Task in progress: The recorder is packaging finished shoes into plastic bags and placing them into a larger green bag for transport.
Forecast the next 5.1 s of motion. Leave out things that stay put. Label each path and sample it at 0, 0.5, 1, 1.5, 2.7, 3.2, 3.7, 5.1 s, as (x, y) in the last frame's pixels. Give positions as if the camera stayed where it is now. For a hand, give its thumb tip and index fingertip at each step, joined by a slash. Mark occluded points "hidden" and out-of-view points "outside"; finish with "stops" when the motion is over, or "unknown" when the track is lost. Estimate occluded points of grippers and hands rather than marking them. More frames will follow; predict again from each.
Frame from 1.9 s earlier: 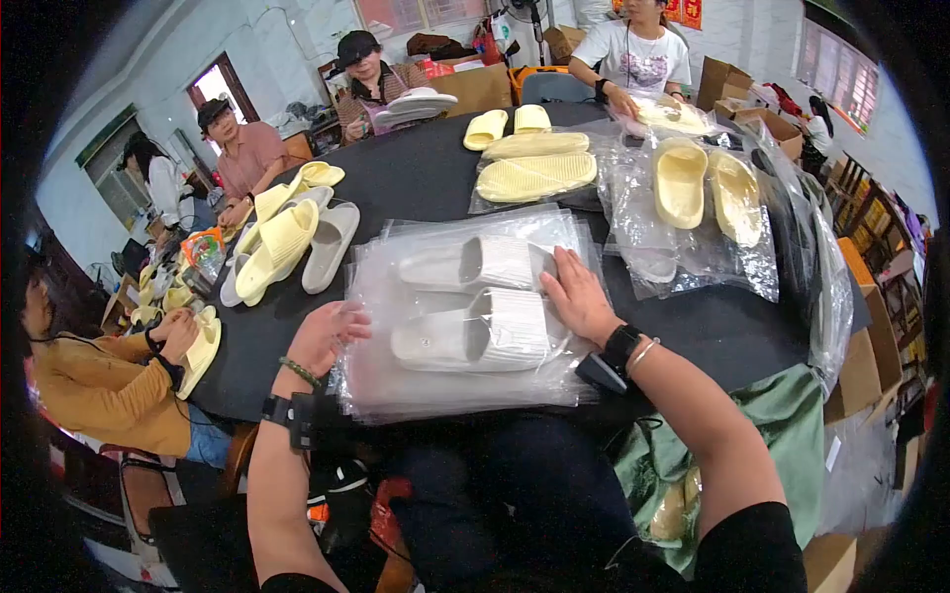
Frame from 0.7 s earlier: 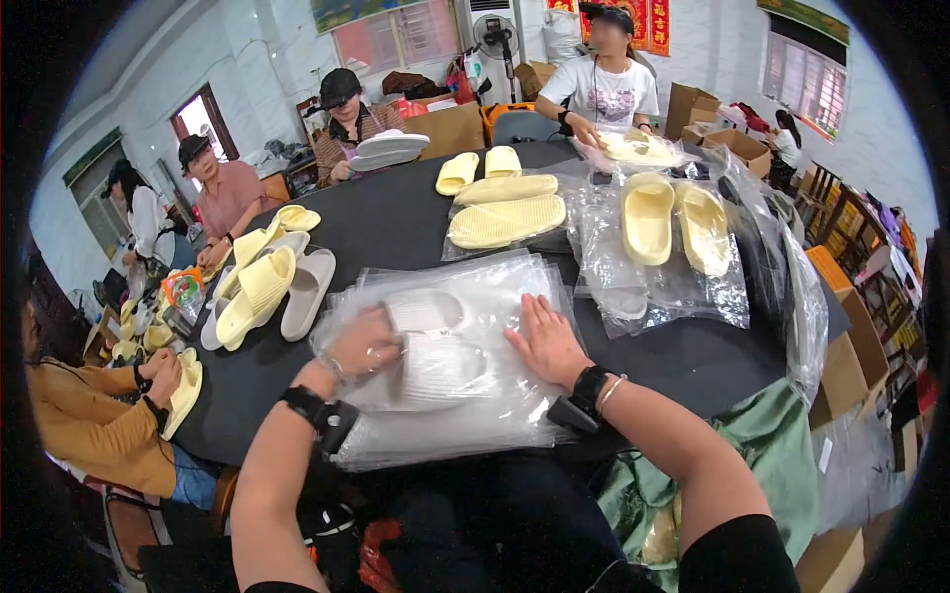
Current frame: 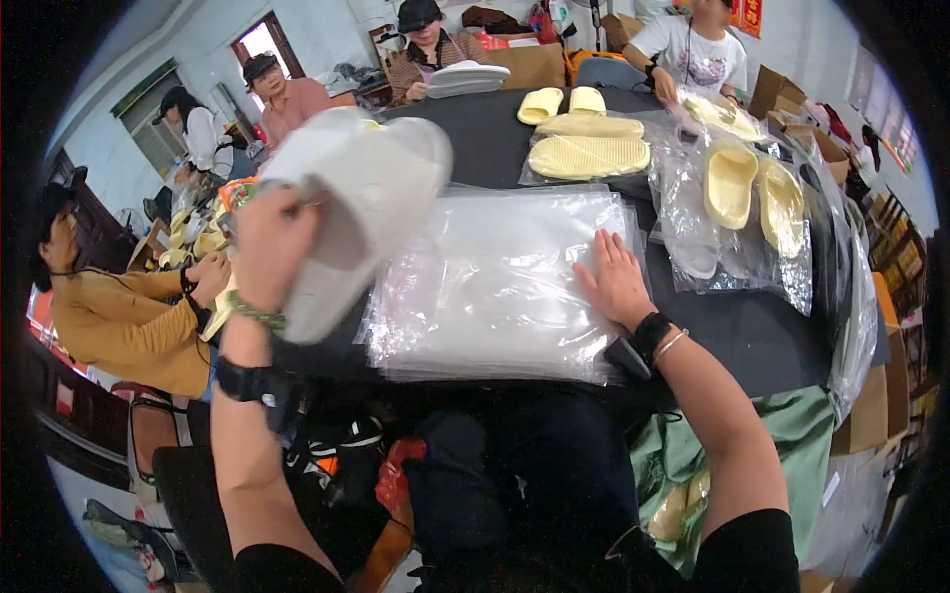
pair of white slippers: (353, 208) (497, 307) (387, 263) (530, 245) (440, 286) (441, 288) (295, 153) (223, 293)
left hand: (315, 204)/(304, 203) (499, 291)/(484, 299) (379, 249)/(364, 259) (537, 227)/(523, 231) (443, 276)/(430, 274) (440, 279)/(428, 279) (293, 158)/(274, 148) (494, 305)/(479, 273)
right hand: (578, 268)/(603, 233) (598, 269)/(613, 229) stops

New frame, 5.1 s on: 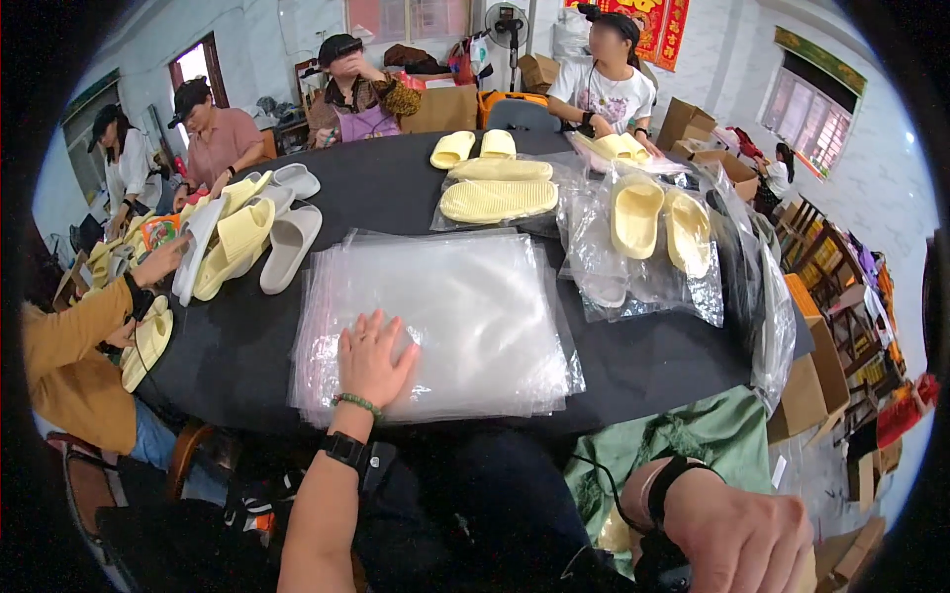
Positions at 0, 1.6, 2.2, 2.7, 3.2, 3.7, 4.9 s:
pair of white slippers: hidden hidden hidden hidden (779, 330) (779, 330) (813, 267)
clear plastic bag: hidden hidden hidden hidden (779, 338) (779, 338) (801, 296)
right hand: outside outside outside (625, 366)/(626, 369) (677, 301)/(683, 237) (675, 266)/(680, 244) (839, 278)/(836, 271)

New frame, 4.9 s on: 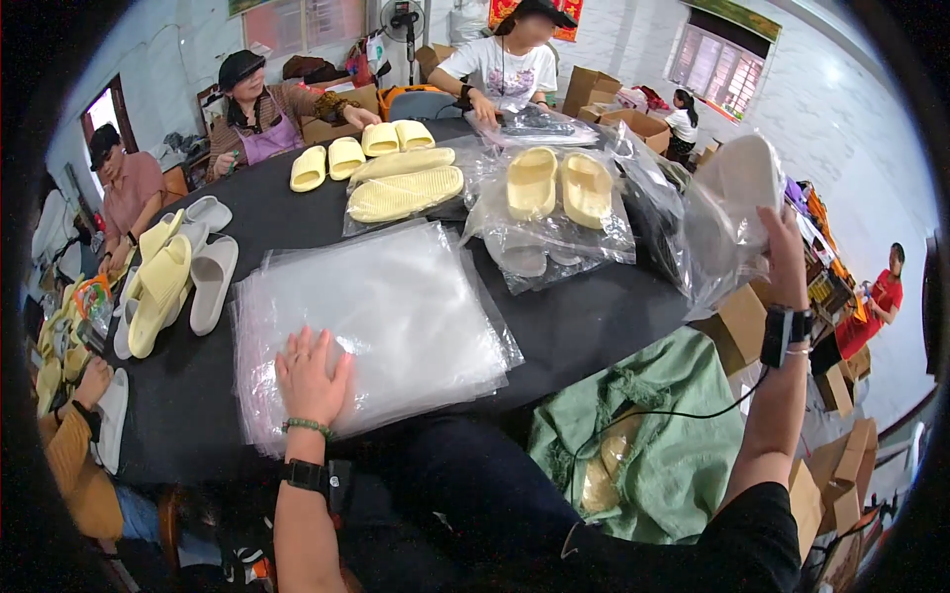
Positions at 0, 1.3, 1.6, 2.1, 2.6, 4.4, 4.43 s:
pair of white slippers: (735, 200) (376, 288) (386, 270) (362, 278) (351, 318) (363, 308) (367, 306)
clear plastic bag: (727, 230) (354, 293) (364, 280) (336, 299) (331, 330) (343, 320) (347, 320)
left hand: (345, 359)/(324, 335) (336, 357)/(314, 337) (338, 361)/(314, 325) (338, 363)/(318, 332) (254, 348)/(239, 317) (273, 353)/(253, 317) (276, 352)/(254, 315)
right hand: (765, 206)/(761, 200) (447, 358)/(426, 285) (447, 318)/(440, 266) (440, 321)/(416, 272) (449, 357)/(420, 317) (444, 285)/(443, 251) (451, 282)/(449, 247)

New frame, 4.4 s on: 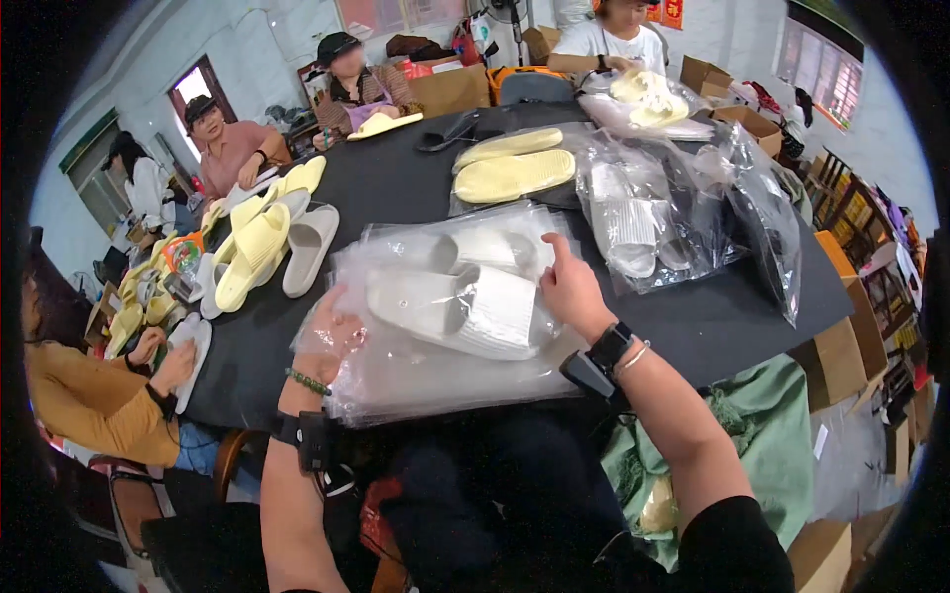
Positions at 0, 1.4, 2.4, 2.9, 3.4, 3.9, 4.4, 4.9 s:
pair of white slippers: (460, 291) (456, 295) (456, 297) (466, 299) (466, 297) (465, 296) (464, 303) (474, 304)
left hand: (360, 326)/(343, 287) (354, 250)/(380, 260) (350, 260)/(356, 261) (353, 296)/(333, 274) (349, 335)/(343, 305) (362, 321)/(371, 289) (447, 305)/(453, 269) (471, 293)/(458, 291)
right hand: (549, 274)/(550, 238) (536, 276)/(542, 266) stops

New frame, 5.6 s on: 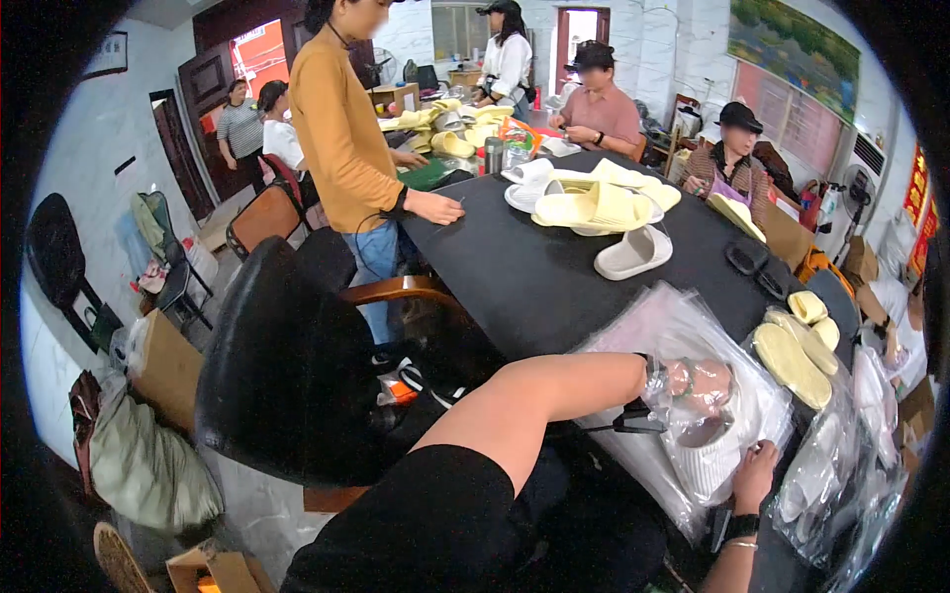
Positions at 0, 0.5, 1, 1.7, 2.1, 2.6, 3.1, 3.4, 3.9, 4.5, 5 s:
pair of white slippers: (705, 423) (640, 362) (554, 239) (713, 367) (695, 398) (708, 392) (711, 391) (711, 393) (704, 398) (700, 398) (691, 395)
clear plastic bag: (701, 418) (687, 405) stops
left hand: (713, 417)/(706, 403) (649, 355)/(637, 344) (559, 232)/(524, 227) (743, 374)/(727, 361) (710, 408)/(702, 397) (713, 414)/(713, 383) (699, 422)/(706, 381) (700, 421)/(706, 382) (697, 425)/(702, 386) (691, 426)/(698, 386) (700, 411)/(696, 388)
right hand: (753, 452)/(762, 445) (752, 450)/(762, 443) (753, 450)/(764, 440) (690, 477)/(730, 454) (692, 476)/(738, 458) (699, 470)/(740, 452) (702, 469)/(741, 453) unknown

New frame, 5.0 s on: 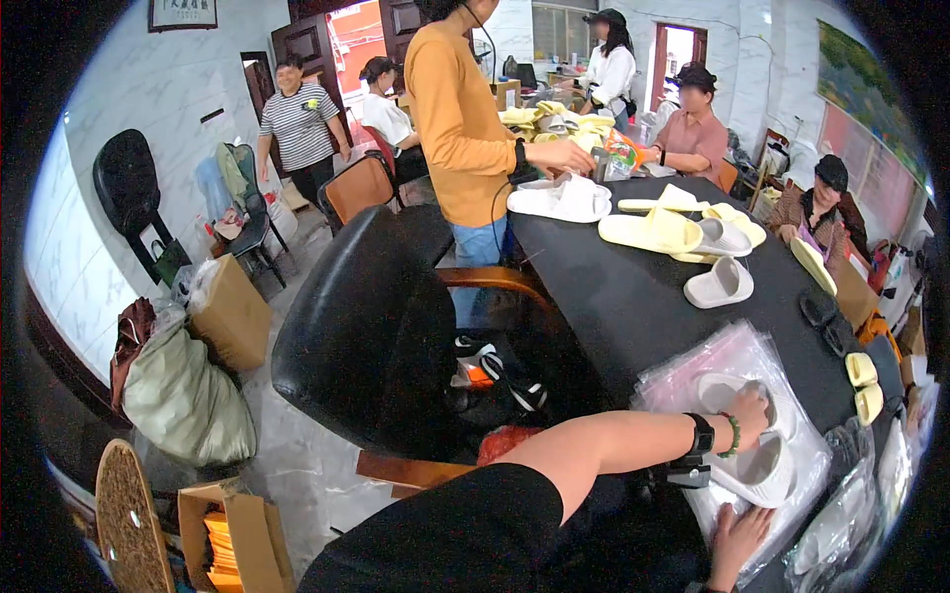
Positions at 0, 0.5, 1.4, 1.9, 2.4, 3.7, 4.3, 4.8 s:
pair of white slippers: (742, 437) (691, 374) (751, 428) (718, 268) (683, 242) stops
left hand: (752, 451)/(753, 429) (713, 360)/(705, 351) (773, 428)/(768, 413) (729, 268)/(724, 253) (721, 404)/(734, 377) (714, 412)/(727, 391) (707, 398)/(721, 377) (728, 420)/(736, 399)
right hand: (730, 512)/(766, 503) (720, 504)/(761, 495) (721, 507)/(763, 500) (721, 507)/(764, 499) (723, 507)/(763, 499) (713, 540)/(679, 561) outside outside

